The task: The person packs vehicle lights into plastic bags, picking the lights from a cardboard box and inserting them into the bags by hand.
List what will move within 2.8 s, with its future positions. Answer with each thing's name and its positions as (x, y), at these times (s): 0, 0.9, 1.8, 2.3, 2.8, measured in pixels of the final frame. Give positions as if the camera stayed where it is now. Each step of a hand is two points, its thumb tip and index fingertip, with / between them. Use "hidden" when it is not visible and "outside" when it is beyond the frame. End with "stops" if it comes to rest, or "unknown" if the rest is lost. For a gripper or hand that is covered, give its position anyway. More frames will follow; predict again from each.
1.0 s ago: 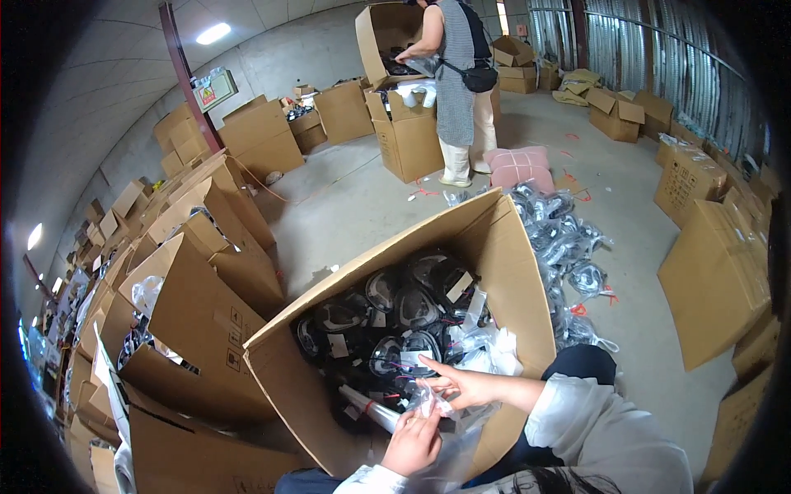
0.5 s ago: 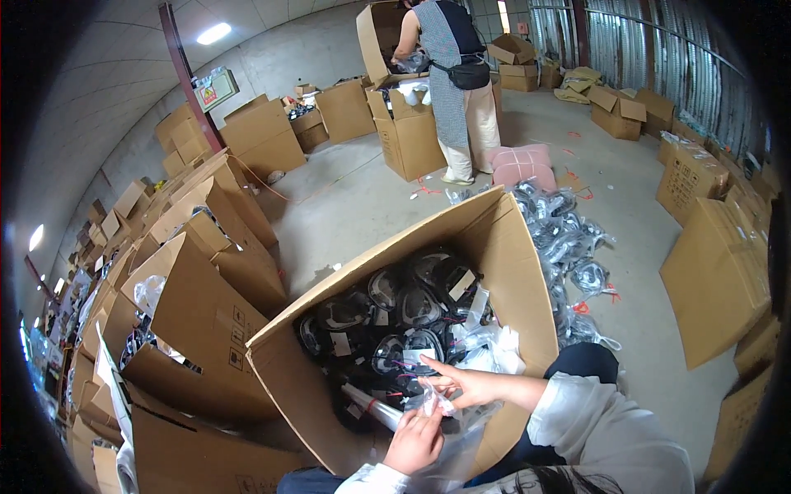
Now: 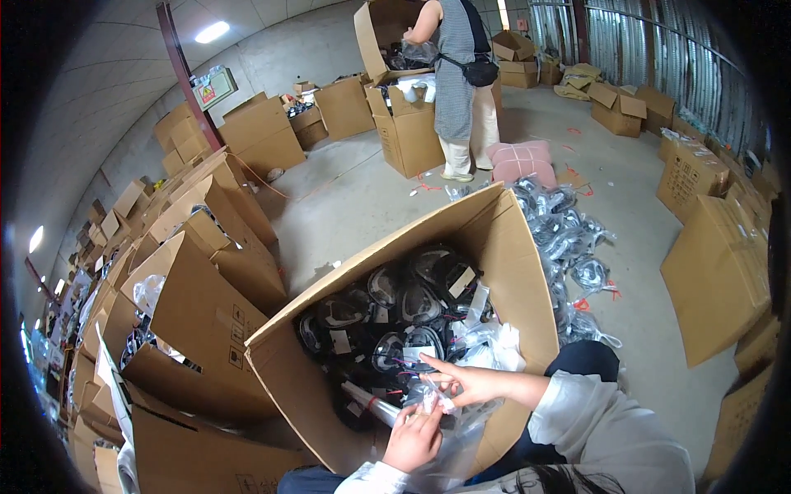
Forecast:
clear plastic bag: (433, 408) (428, 411) (415, 395) (417, 402) (424, 398)
left hand: (438, 433)/(441, 407) (428, 427)/(436, 407) (411, 413)/(406, 387) (392, 421)/(390, 408) (378, 397)/(374, 390)
right hand: (445, 408)/(424, 355) (442, 413)/(424, 357) (442, 407)/(425, 358) (457, 385)/(443, 332) (458, 370)/(450, 325)

